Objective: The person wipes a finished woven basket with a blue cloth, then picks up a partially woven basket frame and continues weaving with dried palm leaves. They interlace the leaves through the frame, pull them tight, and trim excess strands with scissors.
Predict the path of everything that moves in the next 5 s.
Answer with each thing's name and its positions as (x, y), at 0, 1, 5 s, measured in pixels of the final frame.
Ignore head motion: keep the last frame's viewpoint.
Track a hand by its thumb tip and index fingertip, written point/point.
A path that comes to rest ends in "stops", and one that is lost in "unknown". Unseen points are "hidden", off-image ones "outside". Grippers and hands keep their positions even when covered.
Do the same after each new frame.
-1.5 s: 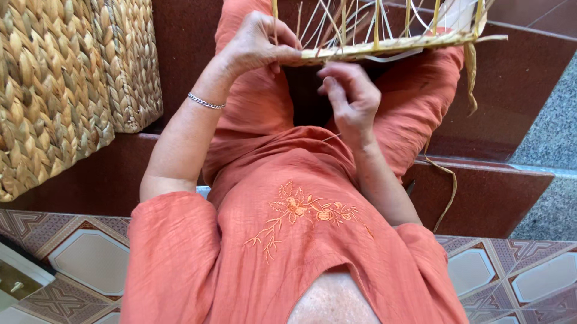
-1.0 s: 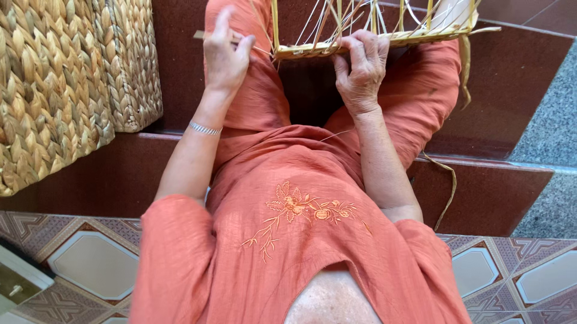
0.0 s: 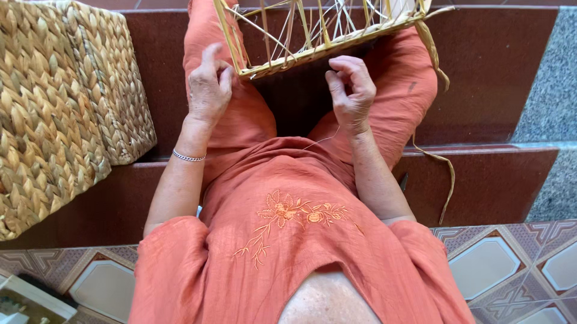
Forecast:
partially woven basket frame: (320, 31) (309, 35) (307, 16)
left hand: (228, 68)/(223, 49) (279, 106)/(282, 99) (357, 43)/outside
right hand: (329, 73)/(333, 65) (390, 27)/outside (362, 59)/(357, 73)

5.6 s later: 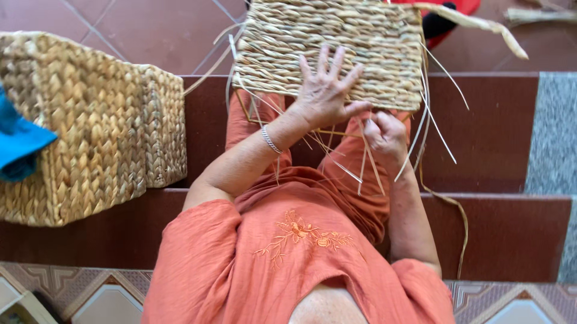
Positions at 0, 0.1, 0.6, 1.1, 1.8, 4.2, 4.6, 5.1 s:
partially woven basket frame: (329, 50) (327, 49) (324, 43) (330, 37) (331, 48) (310, 92) (305, 94) (299, 94)
long dried palm leaf strand: (453, 202) (453, 202) (453, 202) (453, 202) (453, 202) (453, 202) (459, 217) (466, 212)
left hand: (368, 108)/(361, 64) (369, 104)/(360, 61) (371, 103)/(357, 53) (371, 99)/(358, 48) (221, 21)/(206, 37) (257, 105)/(261, 110) (246, 97)/(251, 98) (238, 92)/(240, 90)
right hand: (370, 121)/(373, 130) (368, 121)/(373, 130) (371, 123)/(376, 112) (418, 21)/(438, 15) (409, 54)/(418, 41) (435, 104)/(423, 102) (457, 215)/(460, 211) (426, 180)/(424, 172)

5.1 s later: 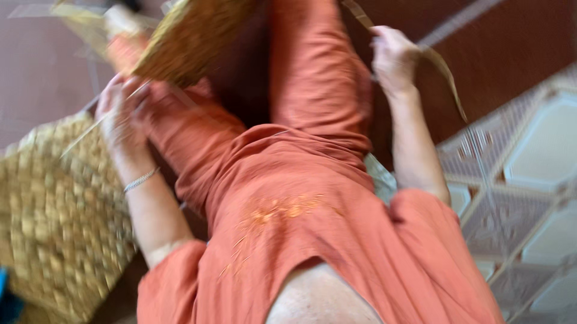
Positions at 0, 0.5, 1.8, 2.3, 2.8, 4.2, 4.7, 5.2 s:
partially woven basket frame: (185, 36) (202, 9) (182, 14) outside outside outside outside outside
long dried palm leaf strand: (424, 52) (241, 60) (147, 75) stops
left hand: (120, 84)/(122, 79) (123, 66)/(136, 61) (160, 24)/(139, 15) outside (125, 16)/outside (150, 29)/(143, 34) (178, 47)/(169, 41) (169, 56)/(167, 49)
right hand: (378, 35)/(371, 26) (214, 64)/(209, 59) (198, 5)/outside (144, 22)/outside (135, 27)/outside (166, 21)/(168, 18) (188, 14)/(193, 16) (190, 19)/(196, 19)

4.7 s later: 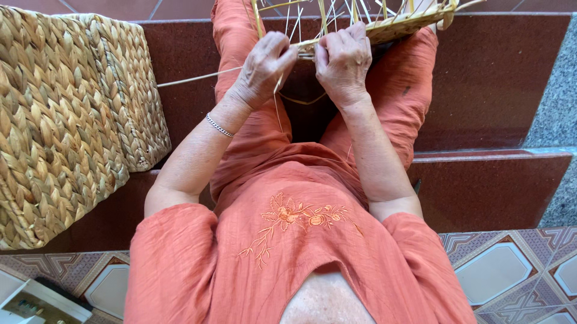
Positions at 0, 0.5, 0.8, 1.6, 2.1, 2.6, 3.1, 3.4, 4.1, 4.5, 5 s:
left hand: (294, 60)/(294, 53) (278, 60)/(282, 54) (295, 75)/(293, 60) (307, 22)/(301, 22) unknown
right hand: (320, 42)/(323, 47) (316, 45)/(322, 50) (322, 41)/(326, 50) (319, 40)/(329, 40) (348, 43)/(354, 14) (340, 46)/(350, 19) (308, 70)/(310, 63) (307, 44)/(302, 50) (299, 62)/(304, 41) (306, 63)/(305, 41) (313, 55)/(304, 33)

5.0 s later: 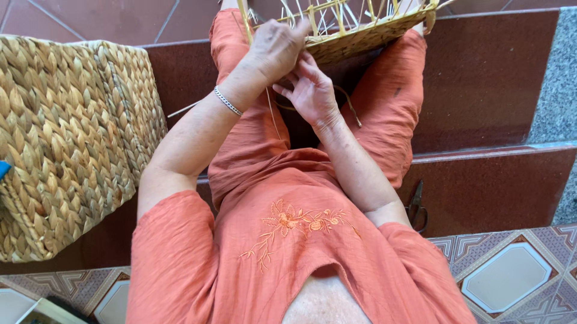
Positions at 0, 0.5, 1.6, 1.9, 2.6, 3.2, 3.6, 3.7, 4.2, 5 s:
partially woven basket frame: (338, 27) (338, 32) (339, 31) (339, 36) (330, 48) (330, 42) stops
long dried palm leaf strand: (341, 90) (341, 90) (341, 90) (341, 90) (321, 86) (325, 104) (342, 128) (347, 124) (383, 138) (407, 151)
left hand: (301, 43)/(296, 33) (252, 26)/(254, 32) (280, 53)/(282, 38) (279, 38)/(274, 39) (254, 30)/(262, 45) (291, 111)/(287, 78) (318, 99)/(329, 88) (314, 92)/(320, 89) (293, 76)/(294, 73) (290, 80)/(287, 76)
right hand: (304, 63)/(295, 44) (309, 68)/(296, 48) (311, 45)/(318, 19) (319, 41)/(321, 15) (345, 102)/(348, 85) (356, 123)/(345, 119) (368, 136)/(356, 139) (368, 133)/(358, 137) (386, 171)/(380, 156) (396, 155)/(400, 146)

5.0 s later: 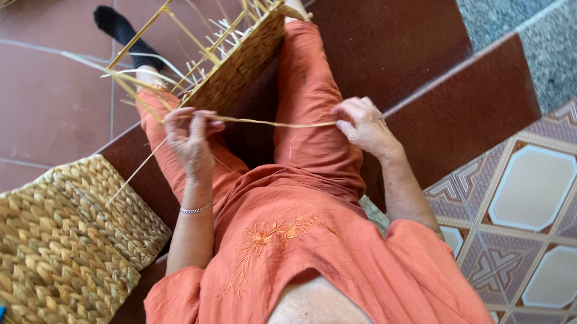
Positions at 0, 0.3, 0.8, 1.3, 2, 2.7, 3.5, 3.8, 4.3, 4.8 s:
partially woven basket frame: (221, 59) (221, 59) (221, 59) (229, 63) (238, 60) (222, 59) (228, 54) (229, 54) (224, 58) (222, 59)
long dried palm leaf strand: (275, 124) (323, 121) (312, 140) (307, 141) (301, 145) (230, 170) (236, 172) (230, 164) (196, 142) (203, 141)
left hand: (200, 112)/(195, 110) (259, 117)/(262, 112) (223, 127)/(220, 123) (177, 110)/(175, 106) (184, 104)/(188, 103) unknown
right hand: (336, 124)/(334, 114) (253, 118)/(245, 99) (214, 112)/(213, 110) (200, 107)/(205, 107) (200, 105)/(207, 107) (194, 115)/(175, 99) (193, 115)/(172, 102) (201, 124)/(197, 114) (215, 153)/(205, 146) (219, 131)/(227, 145)

